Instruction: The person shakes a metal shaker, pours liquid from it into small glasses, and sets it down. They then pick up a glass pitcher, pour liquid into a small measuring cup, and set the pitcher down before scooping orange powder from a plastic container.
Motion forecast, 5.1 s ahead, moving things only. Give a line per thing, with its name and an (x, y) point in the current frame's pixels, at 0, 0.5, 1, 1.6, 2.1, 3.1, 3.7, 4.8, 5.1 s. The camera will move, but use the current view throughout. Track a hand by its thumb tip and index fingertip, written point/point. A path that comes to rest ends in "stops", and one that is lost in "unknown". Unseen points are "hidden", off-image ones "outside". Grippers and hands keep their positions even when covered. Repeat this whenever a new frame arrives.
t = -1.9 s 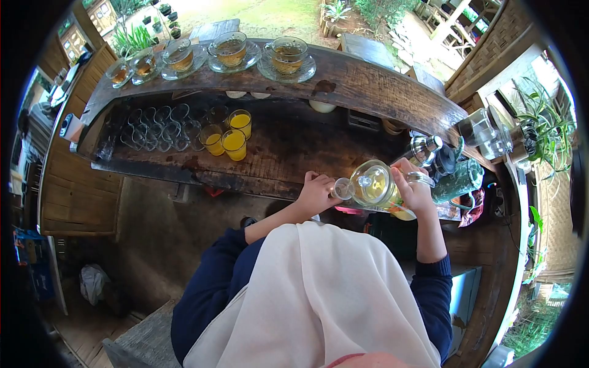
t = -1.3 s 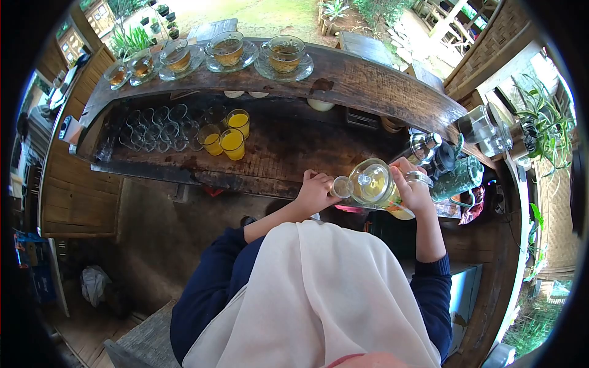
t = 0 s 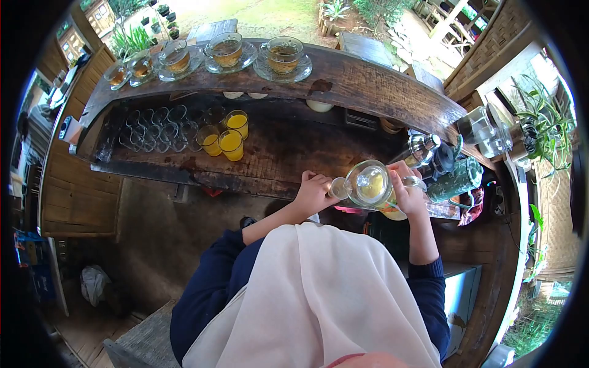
glass pitcher with orange print: (377, 188) (379, 186) (410, 189) (419, 202) (421, 202) (443, 212) (456, 221) (472, 209) (473, 200)
small clear measuring cup: (340, 189) (339, 189) (334, 191) (332, 190) (328, 190) (322, 190) stops
right hand: (391, 173)/(391, 173) (398, 172)/(394, 172) (440, 185)/(425, 174) (446, 207)/(436, 190) (445, 210)/(438, 192) (465, 228)/(457, 210) (475, 235)/(470, 221) (489, 218)/(485, 207) (489, 212)/(486, 202)

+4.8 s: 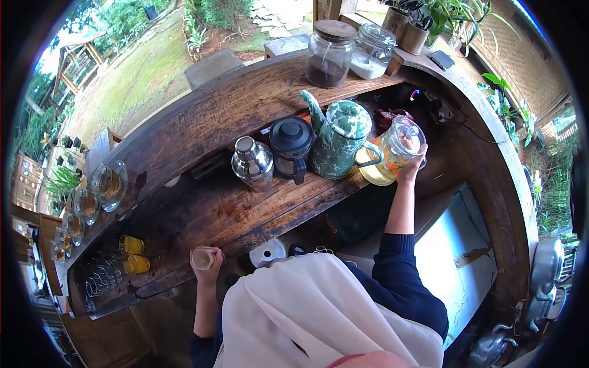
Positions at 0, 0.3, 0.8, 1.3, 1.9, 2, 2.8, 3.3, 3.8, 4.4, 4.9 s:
glass pitcher with orange print: (394, 152) (390, 141) (390, 130) (388, 122) (388, 121) (389, 121) (390, 127) stops
small clear measuring cup: (202, 259) (202, 259) (202, 259) (203, 258) (203, 257) (203, 257) (204, 257) (206, 257) (208, 255) (211, 255) (215, 254)
right hand: (425, 146)/(413, 134) (422, 138)/(413, 127) (419, 129)/(411, 120) (413, 127)/(409, 122) (412, 127)/(407, 122) (412, 128)/(406, 122) (407, 182)/(404, 158) (339, 218)/(345, 189) (262, 236)/(256, 209) (218, 258)/(202, 241) (214, 276)/(189, 238)

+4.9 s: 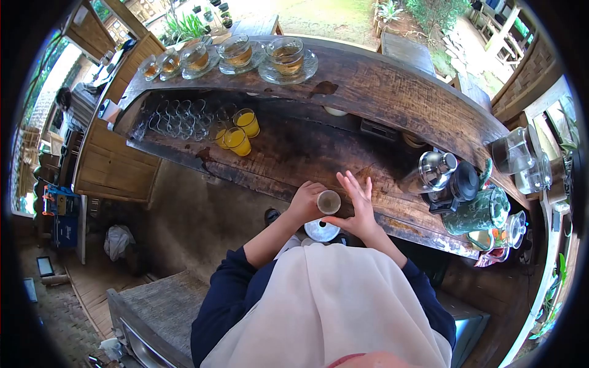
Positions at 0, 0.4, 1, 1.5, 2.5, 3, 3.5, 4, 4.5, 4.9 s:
small clear measuring cup: (329, 202) (329, 202) (330, 203) (331, 203) (309, 190) (282, 178) (259, 167) (244, 164) (231, 161) (231, 164)
left hand: (332, 208)/(331, 198) (333, 206)/(332, 196) (331, 205)/(330, 198) (330, 207)/(332, 195) (308, 196)/(308, 185) (284, 186)/(282, 176) (261, 177)/(261, 168) (248, 178)/(247, 164) (221, 176)/(225, 164) (212, 152)/(214, 151)
right hand: (324, 222)/(342, 177) (325, 215)/(335, 188) (324, 215)/(331, 193) (319, 212)/(333, 189) (294, 198)/(305, 179) (267, 188)/(277, 169) (245, 177)/(254, 159) (231, 175)/(238, 156) (224, 172)/(231, 155) (224, 174)/(230, 156)

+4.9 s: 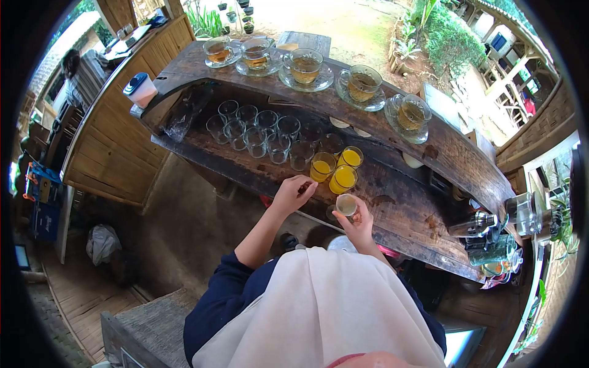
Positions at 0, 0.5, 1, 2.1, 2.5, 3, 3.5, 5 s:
small clear measuring cup: (346, 205) (362, 198) (363, 162) (346, 151) (341, 155) (338, 157) (334, 153) (389, 197)
right hand: (334, 214)/(346, 196) (349, 208)/(362, 188) (352, 172)/(364, 152) (346, 162)/(349, 138) (346, 164)/(342, 141) (344, 165)/(334, 147) (341, 161)/(332, 143) (381, 206)/(395, 190)

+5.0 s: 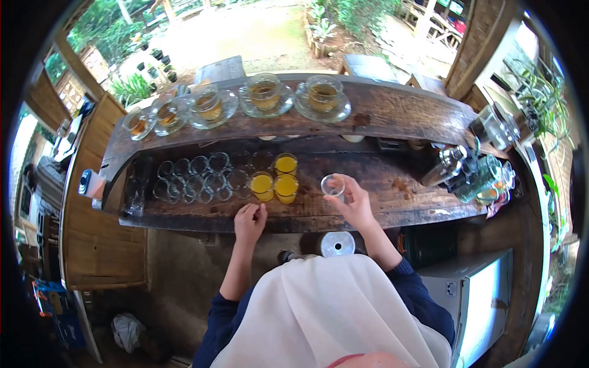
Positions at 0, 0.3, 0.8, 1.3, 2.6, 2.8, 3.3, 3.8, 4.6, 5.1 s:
small clear measuring cup: (332, 186) (352, 202) (393, 203) (428, 205) (466, 194) stops
metal shaker body: (437, 173) (437, 173) (437, 173) (437, 173) (437, 173) (437, 173) (437, 173) (437, 173) (434, 174) (417, 186)
domed metal shaker lid: (453, 158) (453, 158) (453, 158) (453, 158) (453, 158) (453, 158) (453, 158) (453, 158) (453, 161) (437, 173)
left hand: (263, 206)/(259, 212) (282, 222)/(280, 223) (376, 239)/(379, 219) (407, 240)/(412, 216) (456, 220)/(457, 203) (457, 218)/(458, 202) (448, 200)/(447, 201) (443, 181)/(442, 165) (450, 183)/(438, 155) (434, 197)/(423, 164)
right hand: (328, 198)/(334, 176) (345, 211)/(354, 193) (386, 211)/(395, 195) (421, 212)/(428, 198) (458, 200)/(466, 190) (459, 198)/(466, 189) (458, 198)/(464, 194) (458, 201)/(465, 194) (503, 221)/(492, 199) (485, 181)/(461, 164)

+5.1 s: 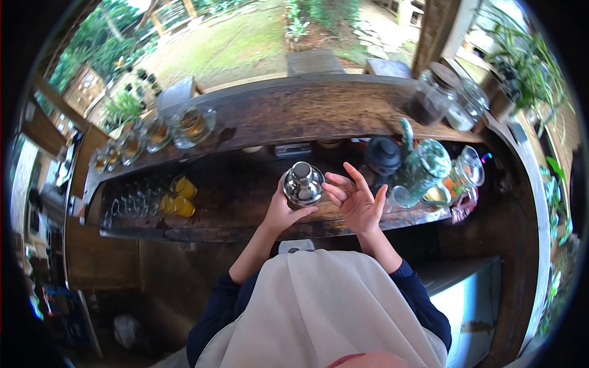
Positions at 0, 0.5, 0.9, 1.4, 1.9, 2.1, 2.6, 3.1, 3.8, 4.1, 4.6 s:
metal shaker body: (301, 195) (241, 216) (227, 218) (235, 215) (238, 219) (237, 220) (237, 220) (237, 219) (238, 217) (239, 218) (251, 223)
domed metal shaker lid: (303, 180) (226, 204) (206, 205) (213, 198) (215, 209) (215, 211) (216, 213) (214, 208) (217, 209) (204, 211) (235, 197)
left hand: (315, 209)/(295, 170) (253, 228)/(229, 191) (234, 235)/(221, 199) (246, 229)/(222, 196) (246, 233)/(225, 199) (247, 232)/(222, 200) (248, 232)/(224, 200) (245, 229)/(223, 200) (248, 230)/(224, 201) (248, 231)/(225, 201) (255, 235)/(230, 210)
right hand: (390, 185)/(346, 163) (237, 206)/(233, 181) (200, 214)/(201, 195) (205, 201)/(207, 189) (201, 210)/(207, 198) (200, 211)/(205, 199) (204, 211)/(204, 202) (202, 207)/(205, 200) (204, 206)/(205, 200) (207, 205)/(209, 200) (240, 185)/(242, 181)

